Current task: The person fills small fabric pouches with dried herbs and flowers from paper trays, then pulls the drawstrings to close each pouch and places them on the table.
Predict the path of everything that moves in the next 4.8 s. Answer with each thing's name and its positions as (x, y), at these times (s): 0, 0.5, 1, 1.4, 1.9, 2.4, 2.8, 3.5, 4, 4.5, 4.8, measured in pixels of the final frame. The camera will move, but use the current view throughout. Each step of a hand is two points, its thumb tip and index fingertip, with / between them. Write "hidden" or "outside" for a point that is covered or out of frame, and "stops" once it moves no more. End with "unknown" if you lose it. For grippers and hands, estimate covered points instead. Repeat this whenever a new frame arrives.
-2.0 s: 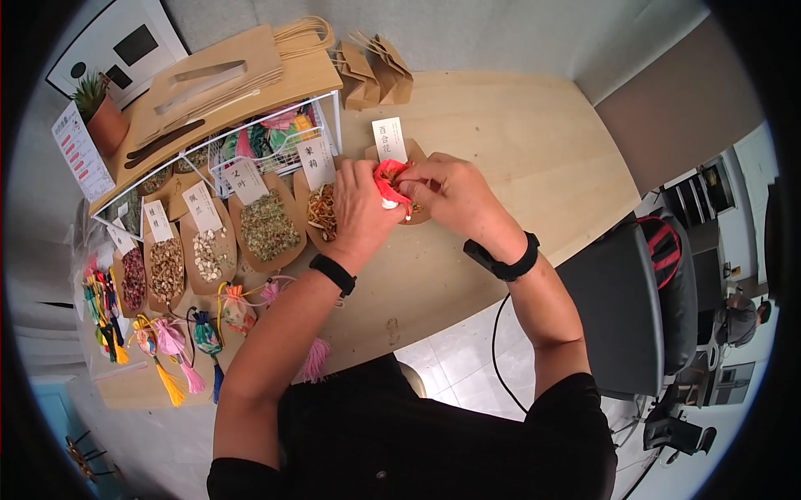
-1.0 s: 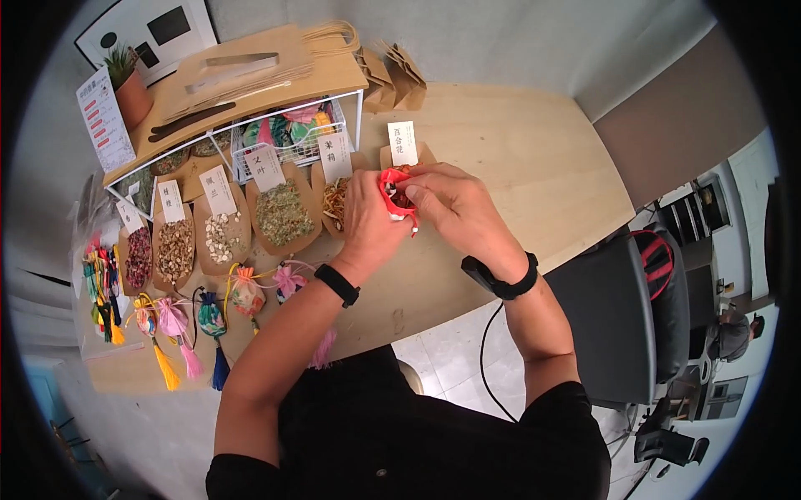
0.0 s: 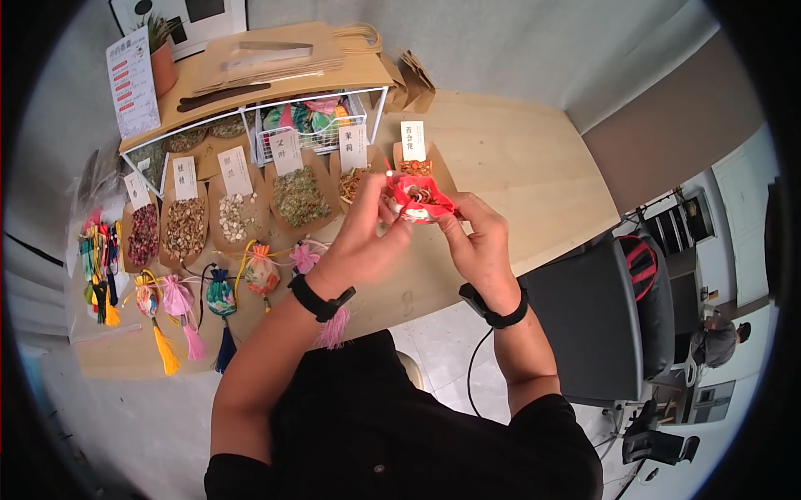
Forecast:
red and white pouch with red tassel: (419, 201) (397, 220) (396, 239) (400, 264) (390, 259) (395, 257) (401, 287) (387, 301) (383, 265) (374, 250) (372, 249)
left hand: (415, 228)/(401, 186) (368, 200)/(365, 209) (377, 227)/(370, 238) (391, 238)/(385, 243) (373, 233)/(361, 234) (359, 250)/(346, 247) (333, 296)/(328, 304) (331, 321)/(322, 324) (340, 278)/(327, 280) (336, 254)/(325, 251) (332, 261)/(320, 238)
right hand: (438, 213)/(437, 202) (415, 226)/(411, 216) (408, 249)/(404, 240) (407, 262)/(403, 259) (399, 261)/(394, 265) (437, 254)/(430, 255) (461, 267)/(454, 266) (441, 283)/(439, 288) (428, 259)/(426, 265) (409, 242)/(408, 242) (397, 246)/(408, 223)

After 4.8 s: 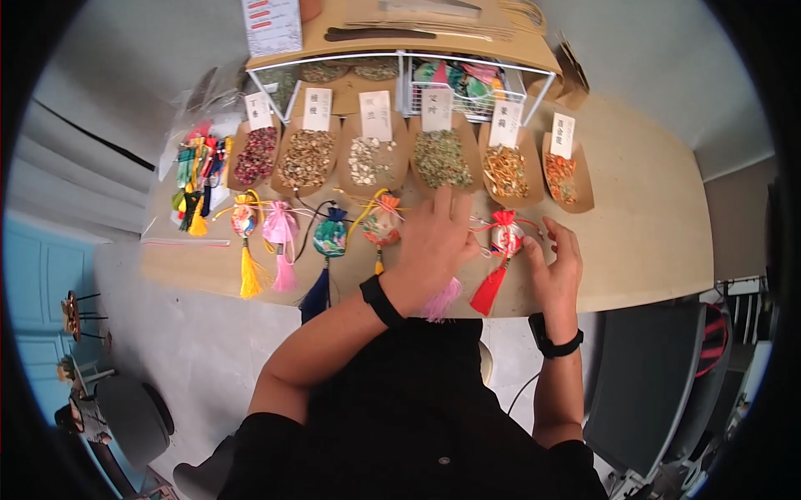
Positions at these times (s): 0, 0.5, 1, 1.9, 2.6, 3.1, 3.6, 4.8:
green pouch with dark green tassel: (182, 165) (182, 165) (182, 165) (182, 165) (182, 165) (187, 158) (171, 173) (224, 228)
left hand: (466, 235)/(462, 208) (440, 253)/(451, 232) (415, 263)/(423, 242) (249, 268)/(239, 262) (180, 179)/(173, 181) (199, 167)/(178, 165) (189, 181)/(165, 171) (248, 247)/(212, 215)
right hand: (531, 240)/(548, 220) (499, 248)/(510, 229) (549, 264)/(550, 259) (547, 265)/(547, 260) (548, 266)/(547, 261) (548, 266)/(547, 261) (544, 258)/(542, 253) (225, 235)/(231, 228)

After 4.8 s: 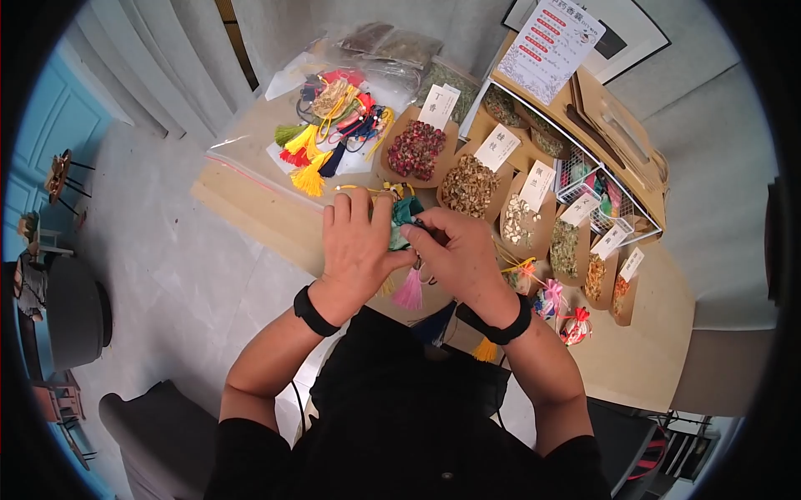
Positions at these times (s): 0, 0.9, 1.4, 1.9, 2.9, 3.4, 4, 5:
green pouch with dark green tassel: (403, 222) (382, 169) (387, 158) (389, 152) (391, 144) (394, 147) (395, 150) (387, 142)
left hand: (407, 252)/(389, 199) (384, 199)/(367, 161) (387, 187)/(372, 148) (385, 181)/(374, 138) (395, 174)/(374, 135) (391, 174)/(379, 135) (392, 178)/(380, 139) (385, 168)/(374, 127)
right hand: (409, 235)/(414, 229) (403, 165)/(396, 147) (416, 167)/(406, 140) (422, 153)/(415, 142) (429, 161)/(426, 143) (421, 172)/(417, 151) (421, 144)/(420, 131) (427, 160)/(422, 140)

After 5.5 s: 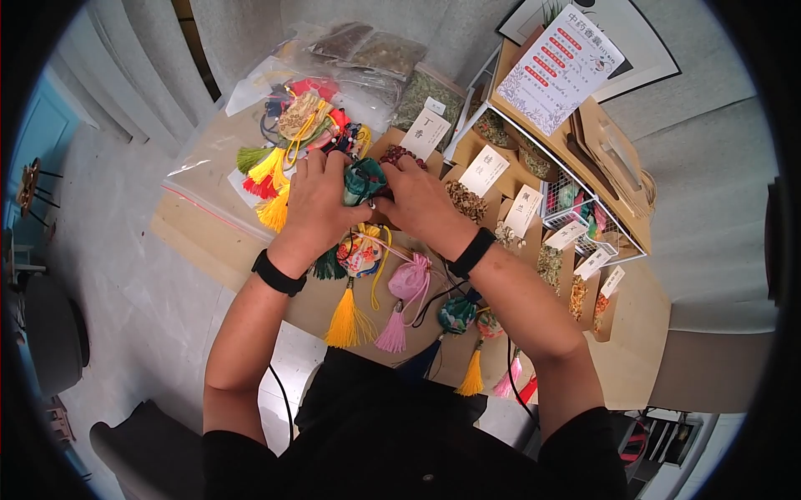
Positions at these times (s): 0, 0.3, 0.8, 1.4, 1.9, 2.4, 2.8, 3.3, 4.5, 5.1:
green pouch with dark green tassel: (363, 181) (364, 186) (374, 188) (372, 181) (361, 186) (361, 189) (368, 190) (355, 182) (364, 184) (387, 185)
left hand: (359, 207)/(345, 162) (359, 212)/(349, 167) (368, 211)/(361, 165) (368, 210)/(354, 161) (356, 214)/(343, 169) (358, 215)/(345, 171) (362, 215)/(351, 169) (351, 211)/(336, 165) (358, 212)/(345, 166) (399, 211)/(368, 160)
right hand: (379, 203)/(385, 176) (390, 194)/(390, 179) (398, 180)/(392, 168) (412, 169)/(406, 156) (402, 209)/(403, 178) (404, 194)/(402, 180) (387, 186)/(383, 174) (384, 198)/(384, 171) (386, 172)/(389, 161) (415, 180)/(409, 163)

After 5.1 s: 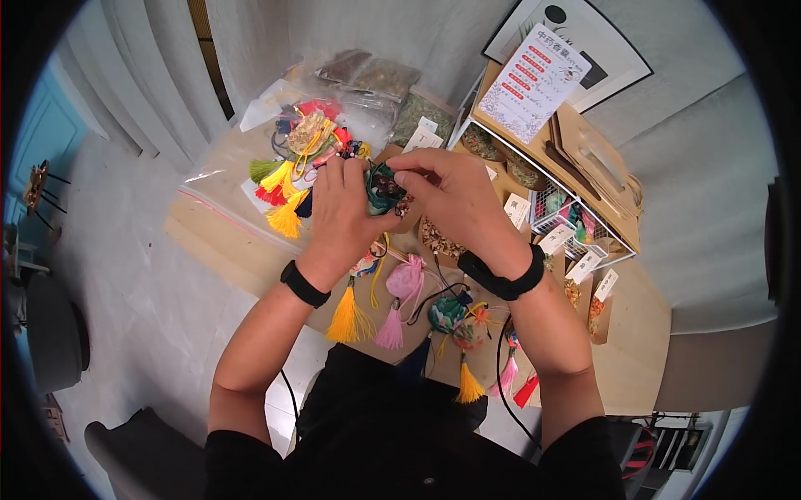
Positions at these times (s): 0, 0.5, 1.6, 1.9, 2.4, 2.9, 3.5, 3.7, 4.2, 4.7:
green pouch with dark green tassel: (383, 189) (462, 238) (538, 354) (542, 358) (542, 362) (523, 369) (438, 401) (390, 366) (365, 368) (366, 299)
left hand: (394, 213)/(367, 167) (502, 272)/(463, 228) (547, 341)/(545, 339) (539, 346)/(530, 349) (546, 355)/(539, 359) (496, 359)/(490, 365) (376, 395)/(376, 404) (325, 349)/(320, 366) (297, 339)/(289, 368) (339, 261)/(316, 255)
right hand: (405, 180)/(400, 167) (527, 289)/(539, 241) (560, 374)/(559, 371) (570, 374)/(571, 372) (565, 377)/(567, 375) (566, 381)/(566, 380) (498, 412)/(499, 411) (458, 380)/(460, 380) (443, 382)/(440, 382) (426, 315)/(429, 311)

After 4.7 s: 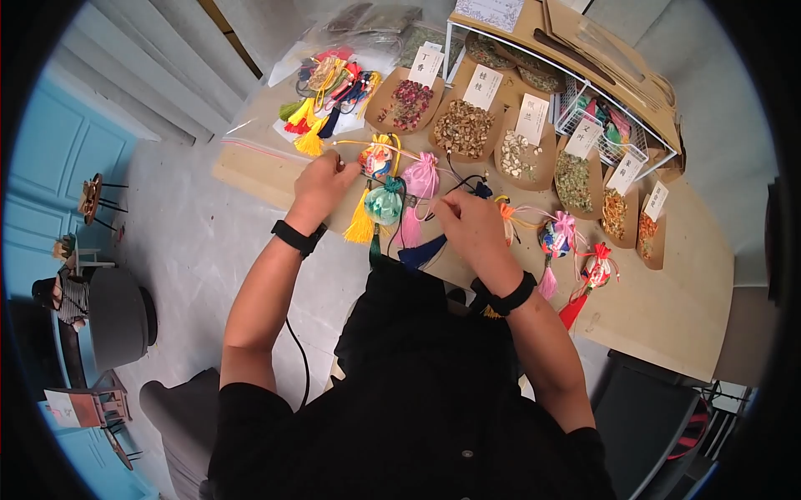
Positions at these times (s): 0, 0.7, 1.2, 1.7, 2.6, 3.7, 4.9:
red and white pouch with red tassel: (597, 269) (597, 269) (597, 269) (597, 269) (597, 269) (605, 262) (595, 242)
peach floral pouch with yellow tassel: (499, 222) (502, 216) (510, 211) (515, 215) stops
teal pouch with navy tassel: (469, 207) (469, 207) (469, 207) (480, 199) (479, 194) stops
left hand: (352, 165)/(334, 165) (393, 207)/(385, 174) (421, 192)/(421, 158) (462, 230)/(469, 198) (492, 246)/(506, 212) (523, 262)/(539, 228) (341, 86)/(312, 68)
right hand: (434, 204)/(442, 205) (474, 238)/(474, 222) (483, 219)/(483, 203) (513, 237)/(514, 217) (555, 247)/(562, 231) (590, 281)/(602, 263) (597, 262)/(597, 253)

